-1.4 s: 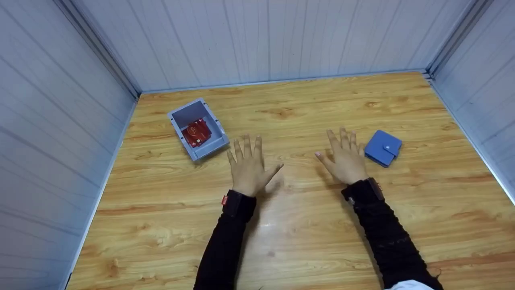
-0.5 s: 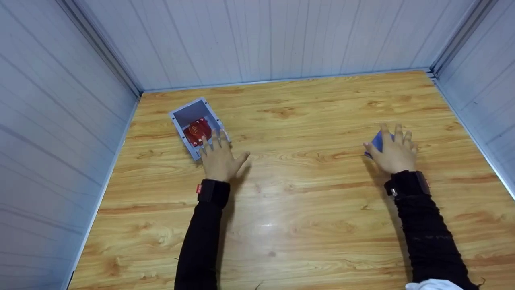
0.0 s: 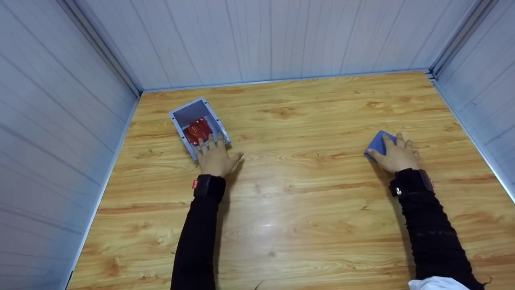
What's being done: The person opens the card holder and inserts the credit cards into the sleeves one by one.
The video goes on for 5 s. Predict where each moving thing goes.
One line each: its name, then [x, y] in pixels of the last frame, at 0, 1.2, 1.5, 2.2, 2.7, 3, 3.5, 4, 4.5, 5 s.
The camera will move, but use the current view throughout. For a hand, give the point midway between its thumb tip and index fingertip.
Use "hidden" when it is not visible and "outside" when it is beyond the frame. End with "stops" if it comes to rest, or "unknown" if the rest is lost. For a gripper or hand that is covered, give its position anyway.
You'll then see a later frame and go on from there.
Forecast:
gray plastic storage bin: [200, 129] [202, 130] [205, 131] [213, 131] [221, 132] [225, 132] [231, 133] [238, 132] [245, 132] [252, 132]
blue card holder: [383, 148] [377, 151] [371, 152] [355, 159] [345, 164] [339, 166] [332, 171] [325, 174] [320, 178] [315, 181]
left hand: [228, 142] [221, 142] [225, 142] [234, 143] [242, 146] [247, 145] [251, 145] [258, 145] [264, 145] [271, 145]
right hand: [374, 140] [367, 145] [361, 148] [345, 156] [335, 161] [329, 164] [321, 169] [315, 173] [309, 177] [305, 181]

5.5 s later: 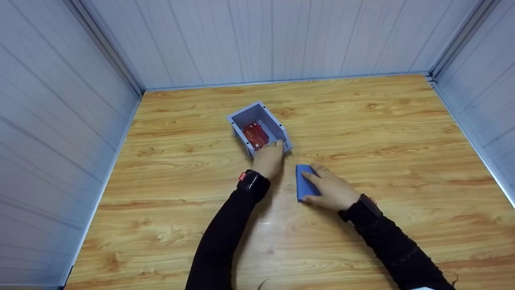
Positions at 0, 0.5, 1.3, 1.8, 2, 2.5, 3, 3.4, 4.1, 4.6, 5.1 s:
gray plastic storage bin: [260, 131] [266, 131] [274, 131] stops
blue card holder: [310, 184] [306, 186] [301, 189] stops
left hand: [277, 147] [285, 146] [295, 147] [295, 146] [295, 146] [298, 148] [296, 179] [295, 189] stops
right hand: [300, 183] [296, 187] [292, 190] [291, 191] [291, 191] [296, 180] [305, 186] stops

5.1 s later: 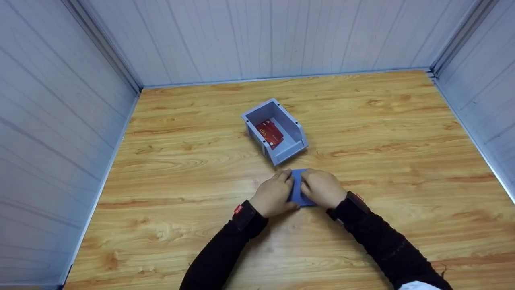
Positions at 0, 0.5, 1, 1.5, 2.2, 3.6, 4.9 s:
blue card holder: [299, 188] [300, 188] [300, 188] [300, 188] [300, 187] [296, 189] [288, 190]
right hand: [301, 183] [309, 178] [323, 177] [328, 182] stops

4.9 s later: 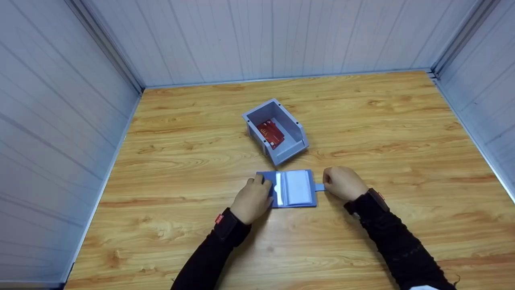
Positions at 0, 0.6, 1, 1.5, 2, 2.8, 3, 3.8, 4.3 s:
right hand: [325, 183] [325, 182] [323, 182] [318, 173] [299, 145] [272, 120] [269, 120] [270, 135] [271, 134]

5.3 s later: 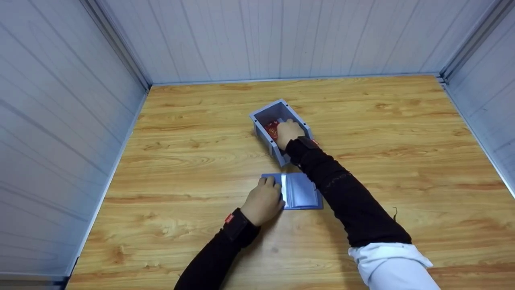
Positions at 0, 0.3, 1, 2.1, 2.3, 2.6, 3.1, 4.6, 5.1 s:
red VIP card: [274, 131] [274, 132] [276, 132] [291, 154] [292, 163] [292, 171] [292, 175] stops
left hand: [277, 194] [278, 194] [278, 194] [278, 193] [278, 194] [278, 193] [278, 193] [282, 170] [281, 170]
right hand: [278, 134] [279, 134] [283, 130] [298, 156] [298, 165] [298, 173] [298, 177] stops

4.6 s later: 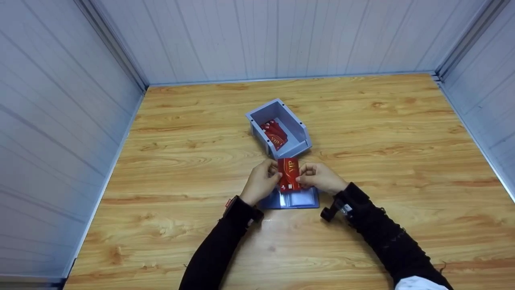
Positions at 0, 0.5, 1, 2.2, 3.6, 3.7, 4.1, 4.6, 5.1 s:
red VIP card: [289, 175] [287, 175] [280, 174] [277, 186] [289, 187] [290, 187] [292, 188] [296, 187] [298, 188]
left hand: [278, 169] [277, 170] [271, 170] [268, 174] [280, 177] [281, 177] [283, 178] [286, 178] [287, 178]

